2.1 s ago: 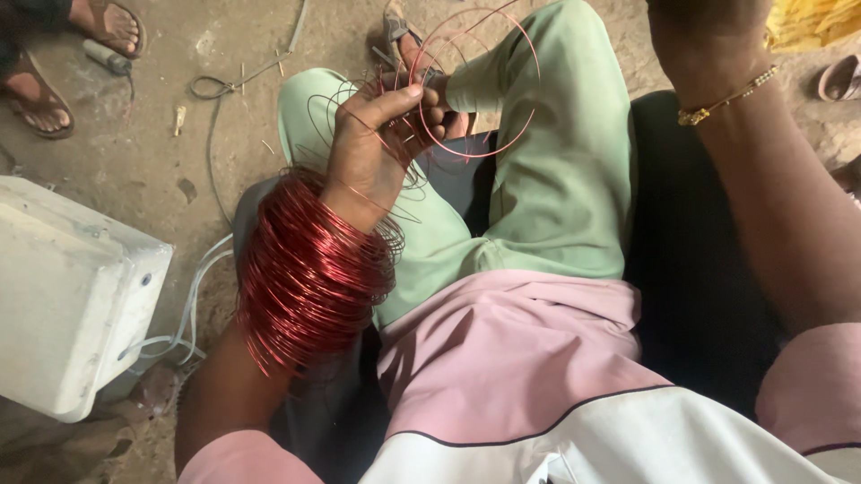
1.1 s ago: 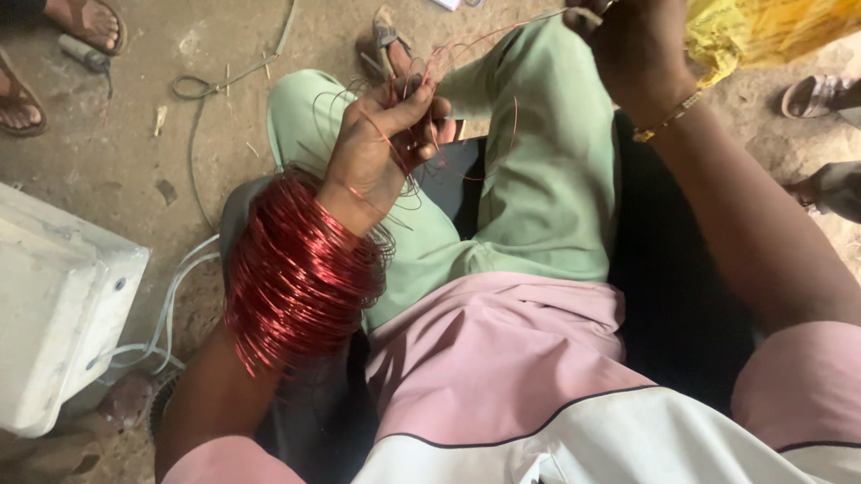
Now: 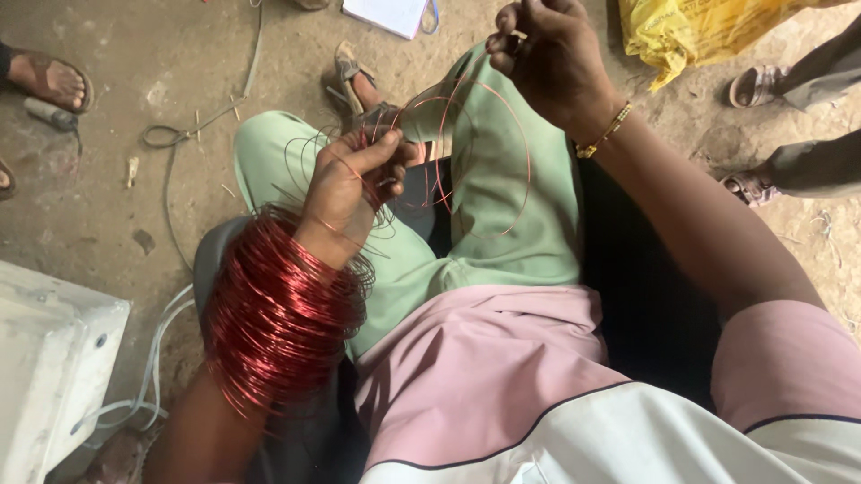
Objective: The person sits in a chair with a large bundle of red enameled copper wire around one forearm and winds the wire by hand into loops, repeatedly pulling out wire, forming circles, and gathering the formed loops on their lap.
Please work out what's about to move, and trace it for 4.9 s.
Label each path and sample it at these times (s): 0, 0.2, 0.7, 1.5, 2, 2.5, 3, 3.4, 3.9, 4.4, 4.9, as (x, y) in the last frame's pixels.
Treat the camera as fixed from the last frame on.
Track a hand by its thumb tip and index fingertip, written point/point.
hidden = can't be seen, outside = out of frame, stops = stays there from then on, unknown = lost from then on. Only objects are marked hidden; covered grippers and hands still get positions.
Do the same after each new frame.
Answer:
large red copper wire bundle: (285, 309) (286, 310) (299, 292) (295, 273) (284, 287) (286, 302) (291, 298) stops
small coil of copper wire loops: (410, 148) (412, 148) (432, 166) (433, 140) (416, 138) (412, 170) (423, 171) (447, 181) (450, 186) (439, 173) (416, 145)
left hand: (392, 133)/(401, 136) (391, 135)/(403, 140) (416, 128)/(425, 138) (419, 117)/(422, 120) (410, 120)/(412, 120) (394, 146)/(400, 142) (408, 151)/(407, 146) (428, 166)/(428, 161) (434, 172)/(434, 168) (427, 159)/(426, 154) (417, 156)/(423, 145)
right hand: outside/(524, 8) outside outside outside (479, 7)/(459, 5) (452, 53)/(437, 48) (456, 38)/(441, 39) (451, 42)/(436, 57) (443, 51)/(430, 69) (449, 64)/(460, 73) (422, 202)/(450, 154)

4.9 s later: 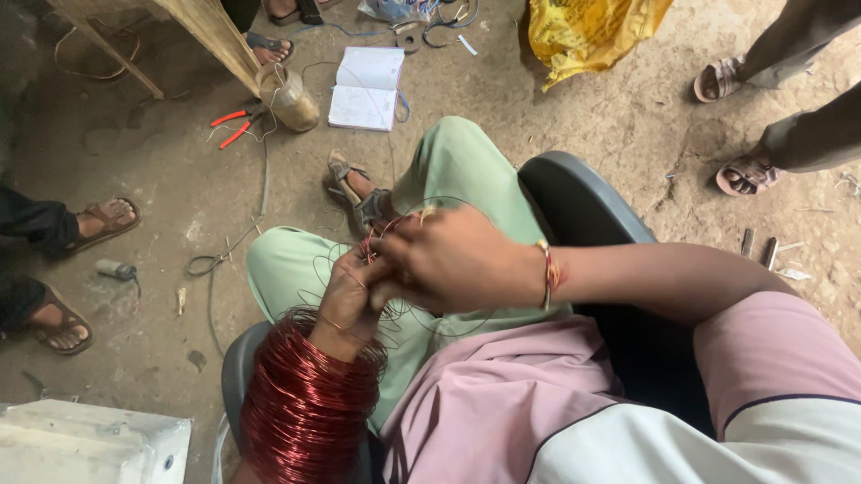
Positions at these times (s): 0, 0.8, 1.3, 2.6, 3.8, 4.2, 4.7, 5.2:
small coil of copper wire loops: (381, 249) (383, 245) (377, 256) (379, 253) (393, 263) stops
left hand: (388, 253)/(392, 243) (367, 245)/(369, 244) (376, 248)/(382, 241) (383, 249)/(388, 245) (377, 247)/(380, 250) stops
right hand: (388, 295)/(402, 252) (415, 328)/(411, 309) (407, 323)/(387, 301) (404, 297)/(393, 293) (427, 287)/(411, 282) (440, 297)/(431, 288) (437, 301)/(421, 293) (411, 260)/(401, 255)

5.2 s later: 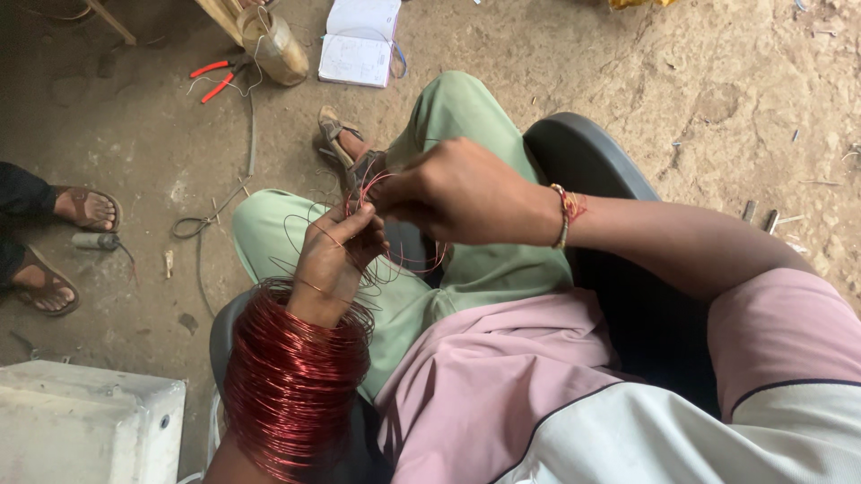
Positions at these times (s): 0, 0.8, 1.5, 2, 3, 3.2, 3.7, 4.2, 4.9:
large red copper wire bundle: (297, 374) (297, 376) (297, 371) (313, 339) (326, 305) (320, 309) (322, 306) (322, 305) (324, 297)
small coil of copper wire loops: (377, 218) (371, 205) (368, 200) (364, 201) (361, 188) (358, 188) (360, 191) (359, 189) (359, 182)
left hand: (364, 207)/(368, 209) (353, 201)/(357, 197) (352, 196)/(359, 193) (359, 177)/(363, 176) (360, 169)/(364, 167) stops
right hand: (395, 218)/(383, 213) (407, 226)/(382, 216) (428, 208)/(394, 207) (410, 205)/(391, 199) (404, 180)/(397, 172) (401, 191)/(401, 189) (394, 218)/(405, 212) (402, 210)/(407, 204) (401, 212)/(407, 204)

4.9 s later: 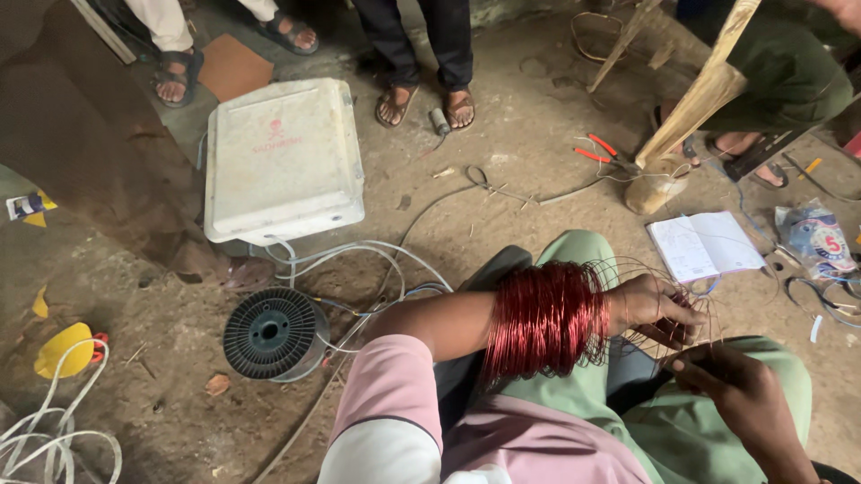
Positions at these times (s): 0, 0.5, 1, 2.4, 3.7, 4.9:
large red copper wire bundle: (548, 321) (552, 319) (554, 320) (522, 333) stops
small coil of copper wire loops: (683, 320) (687, 318) (687, 318) (674, 339) stops
left hand: (704, 318)/(696, 324) (704, 321)/(695, 324) (705, 321)/(695, 325) (688, 329)/(687, 335) stops
right hand: (682, 367)/(685, 369) (683, 367)/(682, 368) (682, 368)/(685, 368) (724, 360)/(709, 374) (822, 365)/(800, 356) (677, 390)/(678, 379)

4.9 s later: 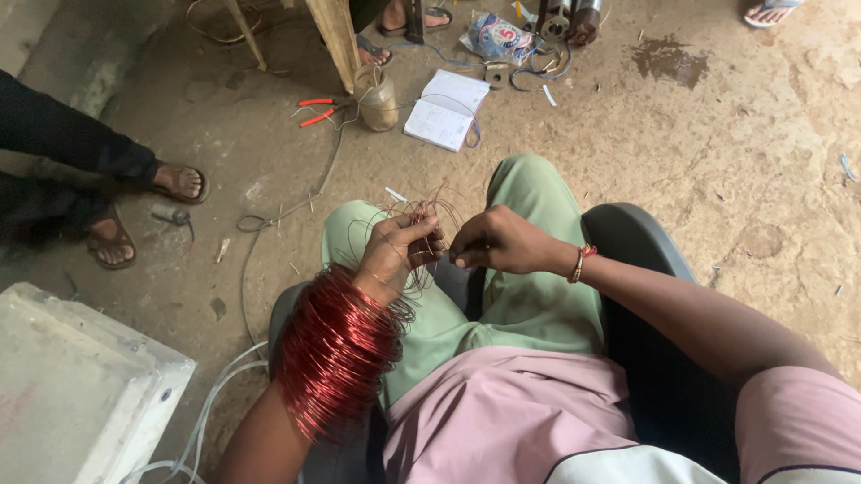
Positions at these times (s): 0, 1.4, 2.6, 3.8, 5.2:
right hand: (462, 265)/(456, 256) (472, 247)/(459, 243) (462, 250)/(457, 252) (463, 249)/(458, 251) (457, 236)/(458, 240)

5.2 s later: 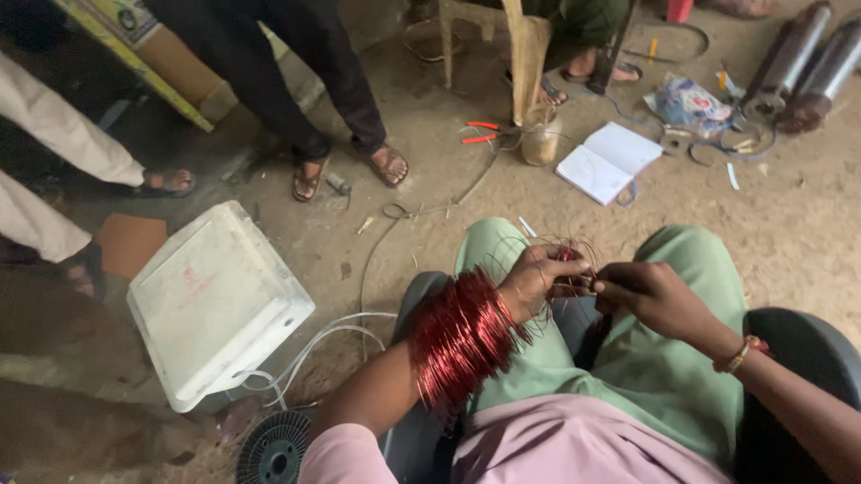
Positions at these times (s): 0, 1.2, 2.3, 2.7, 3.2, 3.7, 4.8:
small coil of copper wire loops: (573, 269) (571, 266) (566, 261) (570, 257) stops
left hand: (582, 262)/(586, 263) (586, 258)/(588, 259) (578, 248)/(576, 251) (567, 237)/(571, 240) (580, 246)/(586, 245) (585, 251)/(587, 248) (585, 253)/(588, 254)
right hand: (600, 287)/(597, 291) (600, 286)/(602, 300) (651, 246)/(640, 253) (822, 178)/(804, 201) (860, 175)/(840, 206) (756, 200)/(740, 212) (605, 287)/(606, 301)

